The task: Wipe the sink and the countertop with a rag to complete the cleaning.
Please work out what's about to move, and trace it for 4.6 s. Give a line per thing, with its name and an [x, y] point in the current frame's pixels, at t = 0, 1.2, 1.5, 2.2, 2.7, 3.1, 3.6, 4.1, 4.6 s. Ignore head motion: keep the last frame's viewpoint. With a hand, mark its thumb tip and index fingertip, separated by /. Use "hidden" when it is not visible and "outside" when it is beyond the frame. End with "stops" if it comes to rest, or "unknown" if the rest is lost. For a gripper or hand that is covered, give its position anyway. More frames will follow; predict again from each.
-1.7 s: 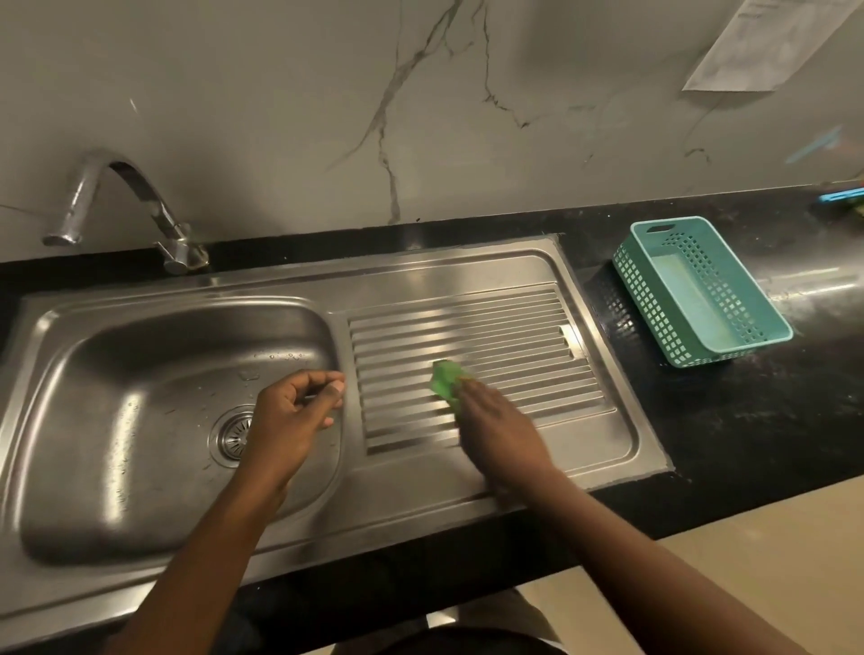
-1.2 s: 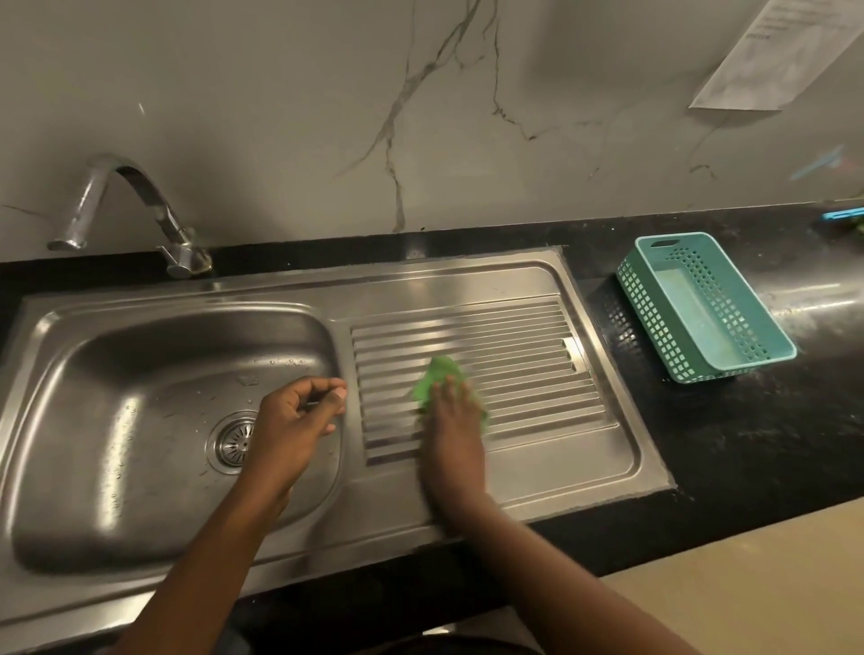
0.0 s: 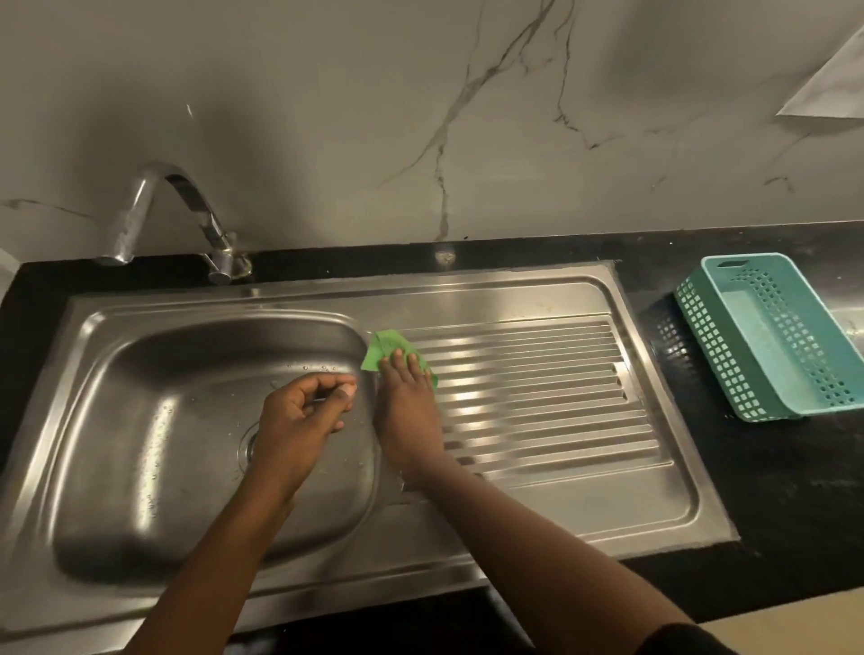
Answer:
green cleaning rag: [390, 352] [384, 299] [324, 371] [638, 435] [392, 487] [654, 514] [648, 529] [271, 577] [42, 574]
left hand: [345, 386]/[351, 375] [317, 406]/[325, 398] [326, 407]/[333, 398] [380, 429]/[390, 420] [382, 469]/[391, 457] [366, 547]/[375, 533] [260, 609]/[270, 594] [38, 587]/[44, 576] outside
right hand: [384, 390]/[382, 362] [374, 334]/[370, 298] [346, 356]/[335, 362] [622, 480]/[626, 446] [387, 537]/[380, 526] [676, 501]/[657, 508] [600, 550]/[603, 514] [203, 650]/[219, 576] outside

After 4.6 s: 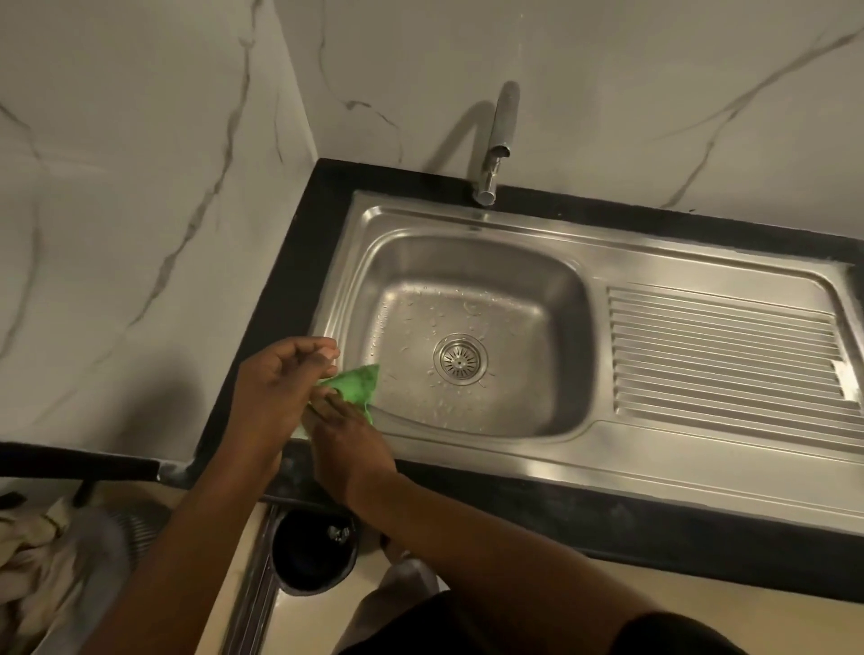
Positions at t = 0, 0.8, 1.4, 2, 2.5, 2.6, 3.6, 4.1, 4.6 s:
green cleaning rag: [351, 388] [338, 345] [395, 200] [556, 235] [497, 268] [471, 250] [376, 410] [539, 433] [563, 344]
left hand: [327, 353]/[331, 342] [296, 341]/[299, 331] [327, 318]/[329, 317] [363, 311]/[367, 302] [353, 312]/[357, 304] [337, 311]/[342, 302] [339, 310]/[344, 303] [380, 311]/[385, 304] [403, 323]/[407, 318]
right hand: [315, 448]/[303, 398] [320, 403]/[298, 360] [386, 226]/[373, 192] [559, 271]/[540, 230] [502, 270]/[501, 259] [485, 247]/[483, 240] [388, 411]/[393, 421] [500, 435]/[519, 442] [569, 333]/[570, 331]

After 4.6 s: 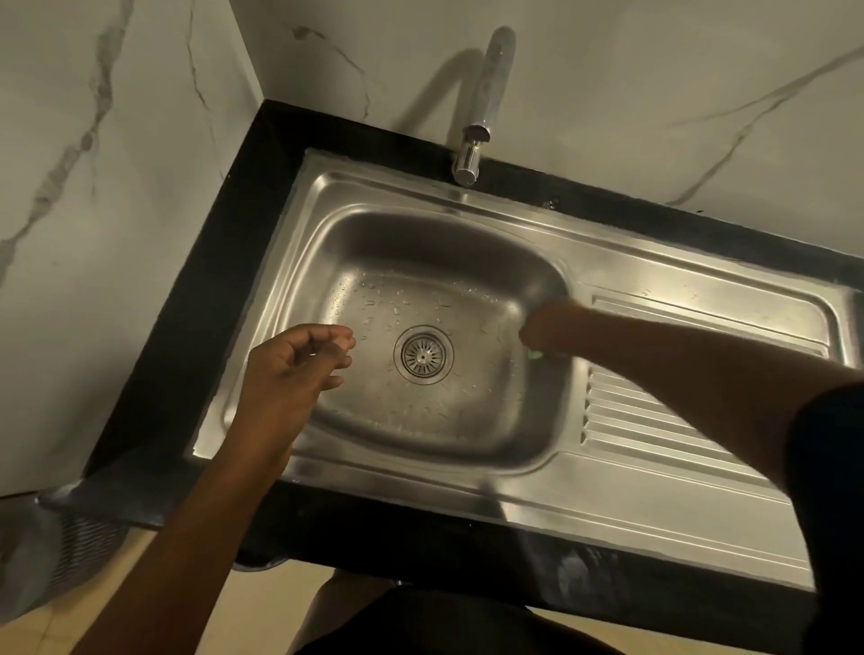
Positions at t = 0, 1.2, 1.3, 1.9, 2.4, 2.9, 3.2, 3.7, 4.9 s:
green cleaning rag: [536, 354] [450, 404] [458, 360] [502, 263] [370, 244] [462, 277] [506, 297] hidden [503, 322]
left hand: [342, 340]/[347, 333] [353, 344]/[361, 338] [348, 340]/[356, 334] [334, 324]/[343, 314] [320, 322]/[329, 313] [325, 323]/[334, 317] [336, 324]/[345, 316] [337, 321]/[346, 315] [323, 307]/[330, 302]
right hand: [544, 344]/[546, 340] [456, 385]/[457, 387] [475, 357]/[473, 347] [476, 263]/[489, 255] [360, 269]/[341, 256] [466, 300]/[459, 288] [502, 330]/[502, 315] [461, 428]/[472, 418] [496, 318]/[514, 311]

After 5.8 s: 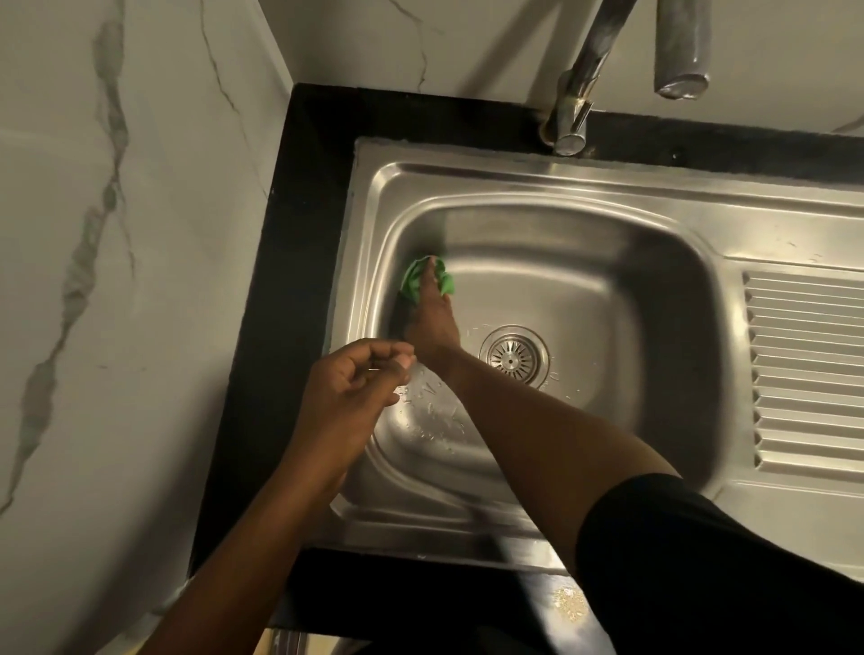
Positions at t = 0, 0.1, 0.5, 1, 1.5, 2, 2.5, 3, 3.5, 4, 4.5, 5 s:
green cleaning rag: [424, 280] [418, 285] [412, 427] [570, 399] [525, 398] [461, 354] [480, 339] [502, 362] [408, 325] [470, 444] [542, 415] [680, 482]
left hand: [403, 357]/[411, 346] [404, 356]/[413, 347] [410, 364]/[420, 355] [422, 372]/[432, 363] [432, 371]/[442, 362] [429, 369]/[437, 359] [419, 366]/[426, 357] [409, 364]/[415, 355] [392, 375]/[399, 367] [413, 376]/[422, 368] [458, 379]/[473, 373] [594, 422]/[608, 409]
right hand: [416, 324]/[429, 261] [410, 327]/[418, 267] [439, 430]/[403, 417] [576, 399]/[556, 385] [542, 409]/[528, 380] [476, 357]/[456, 331] [496, 355]/[480, 323] [517, 373]/[499, 350] [417, 338]/[406, 315] [483, 455]/[451, 444] [565, 425]/[537, 404] [739, 458]/[669, 402]

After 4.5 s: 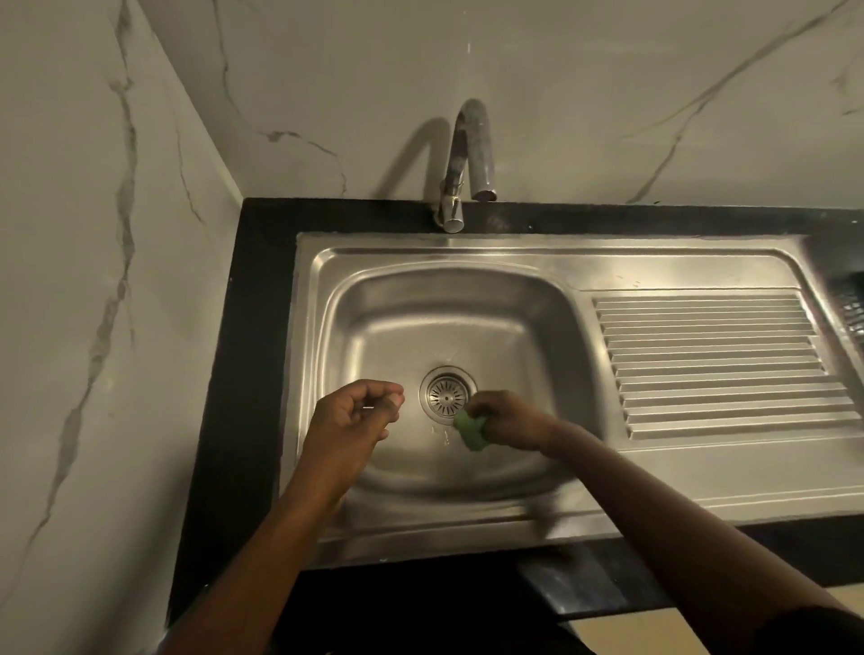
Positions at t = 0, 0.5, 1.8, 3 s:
green cleaning rag: [471, 428] [550, 437] outside outside
left hand: [393, 397]/[402, 389] [489, 407]/[496, 396] outside outside
right hand: [489, 433]/[466, 420] [575, 408]/[537, 386] outside outside

